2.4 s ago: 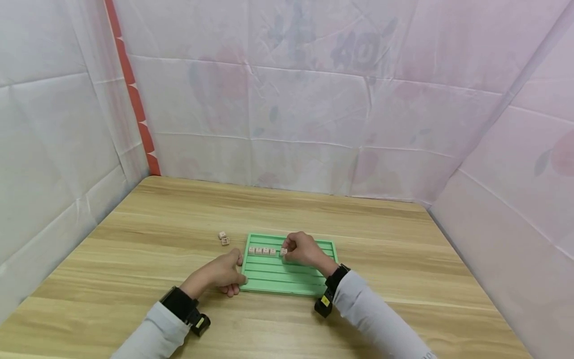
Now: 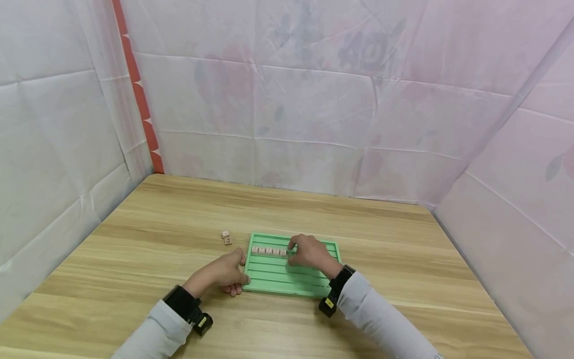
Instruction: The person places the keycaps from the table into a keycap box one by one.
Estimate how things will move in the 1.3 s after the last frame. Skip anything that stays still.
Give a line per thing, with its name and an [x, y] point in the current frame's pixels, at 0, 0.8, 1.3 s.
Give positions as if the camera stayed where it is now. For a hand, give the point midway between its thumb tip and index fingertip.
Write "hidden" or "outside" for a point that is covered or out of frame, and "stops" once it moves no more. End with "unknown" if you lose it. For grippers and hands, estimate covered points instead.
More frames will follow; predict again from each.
right hand: [296, 262] [308, 261] [325, 264]

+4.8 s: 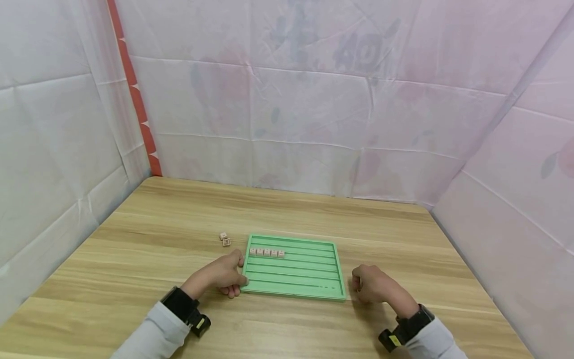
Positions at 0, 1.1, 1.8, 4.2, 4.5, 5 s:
small pink keycap: hidden [362, 266] [359, 256] [345, 250] [343, 251] [331, 254]
right hand: [373, 297] [369, 273] [366, 260] [355, 256] [353, 257] [339, 259]

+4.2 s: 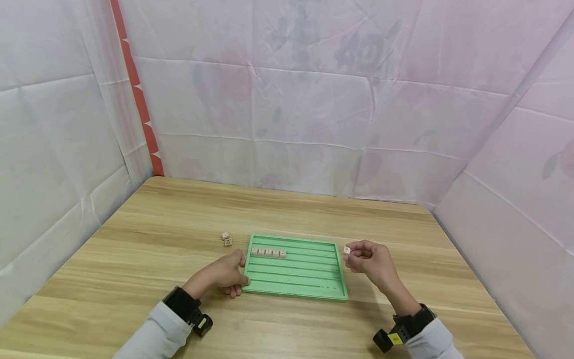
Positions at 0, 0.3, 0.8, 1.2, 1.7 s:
small pink keycap: [347, 250] [345, 251] [332, 253] [325, 253] [314, 254]
right hand: [357, 256] [355, 257] [341, 259] [334, 259] [323, 260]

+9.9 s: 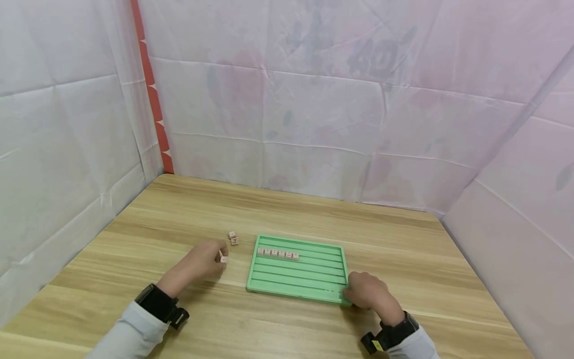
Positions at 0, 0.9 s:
small pink keycap: [224, 259] [229, 237]
left hand: [230, 266] [235, 242]

